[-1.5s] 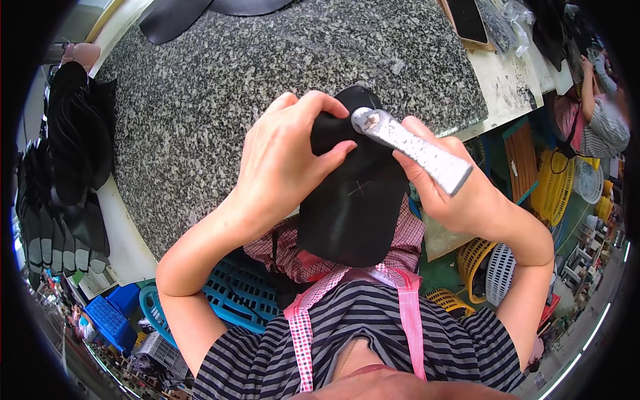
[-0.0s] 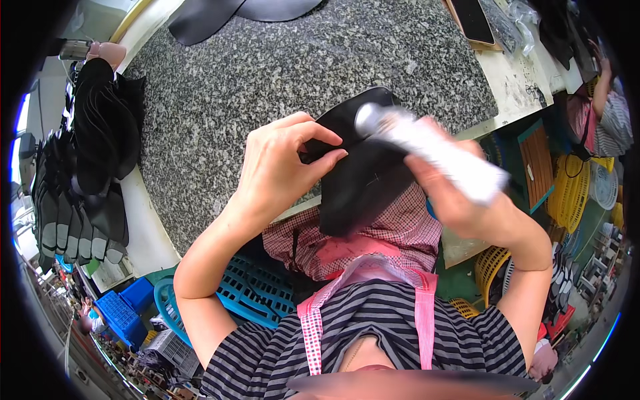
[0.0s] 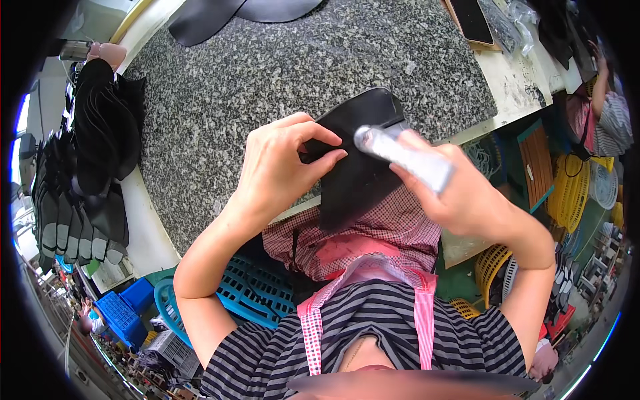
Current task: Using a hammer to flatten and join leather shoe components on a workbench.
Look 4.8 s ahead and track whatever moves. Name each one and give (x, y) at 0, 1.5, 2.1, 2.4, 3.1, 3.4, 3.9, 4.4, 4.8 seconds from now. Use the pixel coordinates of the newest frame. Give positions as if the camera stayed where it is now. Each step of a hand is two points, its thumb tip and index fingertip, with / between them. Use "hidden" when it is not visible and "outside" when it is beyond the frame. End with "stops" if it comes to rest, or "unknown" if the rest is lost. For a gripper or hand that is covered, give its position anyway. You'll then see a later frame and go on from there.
metal hammer with wooden handle: (405, 156) (409, 122) (411, 121) (411, 121) (395, 107) (396, 107) (407, 159) (410, 139) (422, 107)
black leather shoe upper: (355, 162) (368, 139) (369, 136) (370, 135) (367, 138) (367, 140) (376, 133) stops
left hand: (337, 155)/(331, 140) (334, 147)/(332, 135) (334, 145)/(328, 129) (333, 143)/(325, 125) (332, 140)/(322, 122) (334, 138)/(322, 122) (328, 133)/(320, 127) (328, 136)/(318, 122) (330, 133)/(320, 113)
right hand: (411, 169)/(394, 145) (397, 129)/(391, 115) (398, 131)/(396, 117) (400, 130)/(393, 114) (385, 130)/(370, 111) (399, 135)/(375, 113) (394, 168)/(388, 139) (400, 162)/(392, 138) (410, 134)/(393, 105)

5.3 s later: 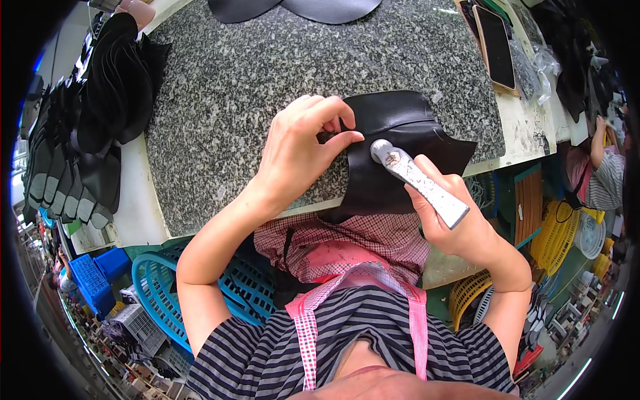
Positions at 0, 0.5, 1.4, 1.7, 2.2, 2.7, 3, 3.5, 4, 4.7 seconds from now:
metal hammer with wooden handle: (420, 181) (419, 179) (424, 169) (436, 139) (432, 133) (438, 146) (412, 146) (468, 153) (477, 153) (479, 163)
black leather shoe upper: (398, 148) (396, 150) (394, 147) (390, 152) (386, 151) (387, 155) (388, 155) (392, 154) (416, 153) (406, 168)
left hand: (359, 137)/(348, 119) (347, 131)/(343, 118) (342, 134)/(341, 125) (341, 134)/(340, 125) (342, 136)/(340, 125) (354, 163)/(348, 112) (352, 161)/(346, 108) (360, 171)/(351, 119) (403, 149)/(400, 112) (412, 122)/(413, 146)
right hand: (406, 191)/(409, 173) (408, 195)/(403, 164) (409, 188)/(407, 157) (419, 161)/(411, 138) (420, 154)/(406, 130) (409, 165)/(401, 145) (390, 162)/(382, 146) (439, 170)/(439, 140) (449, 158)/(463, 137) (452, 161)/(456, 141)

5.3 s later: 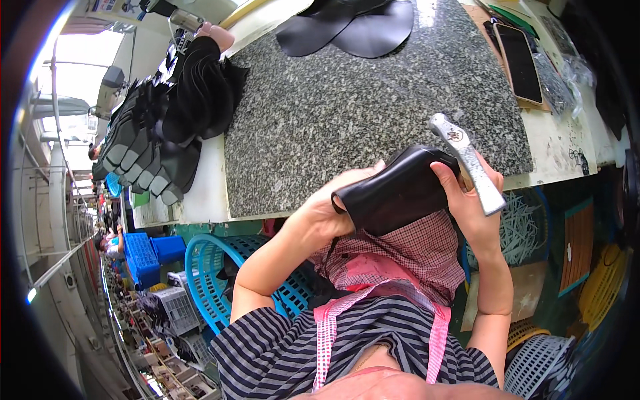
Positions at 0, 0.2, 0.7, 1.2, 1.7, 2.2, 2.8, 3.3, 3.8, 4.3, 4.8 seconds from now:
metal hammer with wooden handle: (468, 165) (470, 165) (473, 164) (487, 164) (487, 171) (477, 205) (459, 220) (447, 229) (452, 215) (422, 57) (417, 61)
black leather shoe upper: (397, 190) (393, 179) (401, 176) (405, 190) (407, 201) (404, 201) (382, 219) (291, 215) (227, 272) hidden hidden
black leather shoe upper: (322, 24) (322, 24) (322, 24) (322, 24) (322, 24) (322, 24) (322, 24) (322, 24) (322, 24) (336, 17) outside
left hand: (372, 164)/(393, 167) (344, 167)/(332, 121) (376, 182)/(364, 146) (356, 170)/(371, 155) (359, 183)/(369, 168) (359, 189)/(371, 182) (333, 208)/(344, 203) (240, 236)/(242, 227) (221, 284)/(214, 275) (319, 14)/(304, 4) outside
right hand: (437, 164)/(450, 151) (439, 166)/(446, 152) (442, 161)/(451, 158) (464, 155)/(465, 154) (459, 166)/(466, 171) (442, 208)/(454, 199) (422, 224)/(436, 217) (417, 231)/(421, 224) (428, 219)/(426, 218) (405, 41)/(409, 61) (384, 24)/(392, 31)

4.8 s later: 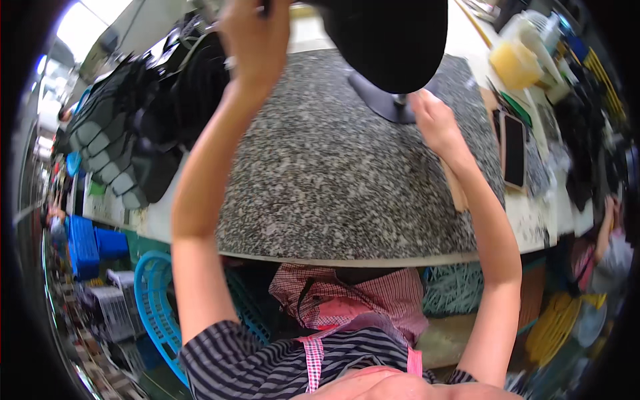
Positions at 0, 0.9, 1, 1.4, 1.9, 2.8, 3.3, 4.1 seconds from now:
metal hammer with wooden handle: (430, 135) (449, 262) (448, 263) (445, 271) (482, 241) (444, 235) (454, 234) (420, 247)
black leather shoe upper: (380, 32) (401, 242) (402, 242) (402, 235) (400, 237) (401, 239) (401, 242) (387, 241)
left hand: outside (401, 231)/(403, 222) (402, 233)/(403, 221) (402, 224)/(400, 209) (401, 226)/(399, 212) (384, 231)/(391, 214) (386, 232)/(387, 219) (372, 237)/(374, 224)
right hand: (414, 93)/(415, 99) (437, 273)/(436, 261) (440, 279)/(441, 258) (435, 280)/(433, 264) (462, 253)/(462, 241) (445, 250)/(438, 236) (440, 250)/(435, 232) (422, 257)/(419, 242)

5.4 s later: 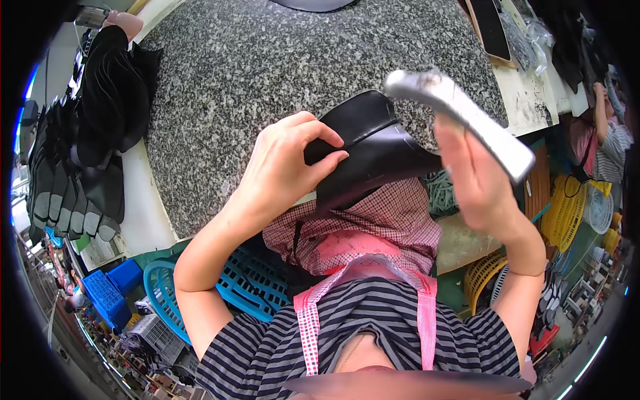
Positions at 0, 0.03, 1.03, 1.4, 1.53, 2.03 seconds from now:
metal hammer with wooden handle: (462, 116) (451, 130) (439, 119) (467, 123) (425, 139) (427, 140)
black leather shoe upper: (366, 152) (367, 152) (399, 139) stops
left hand: (338, 157)/(334, 142) (340, 157)/(336, 142) (364, 138)/(364, 119) (368, 137)/(359, 121) (368, 137)/(360, 121) (368, 142)/(361, 125)
right hand: (427, 140)/(413, 126) (428, 148)/(413, 127) (429, 131)/(417, 107) (442, 143)/(432, 131) (430, 156)/(413, 131) (426, 157)/(409, 133)

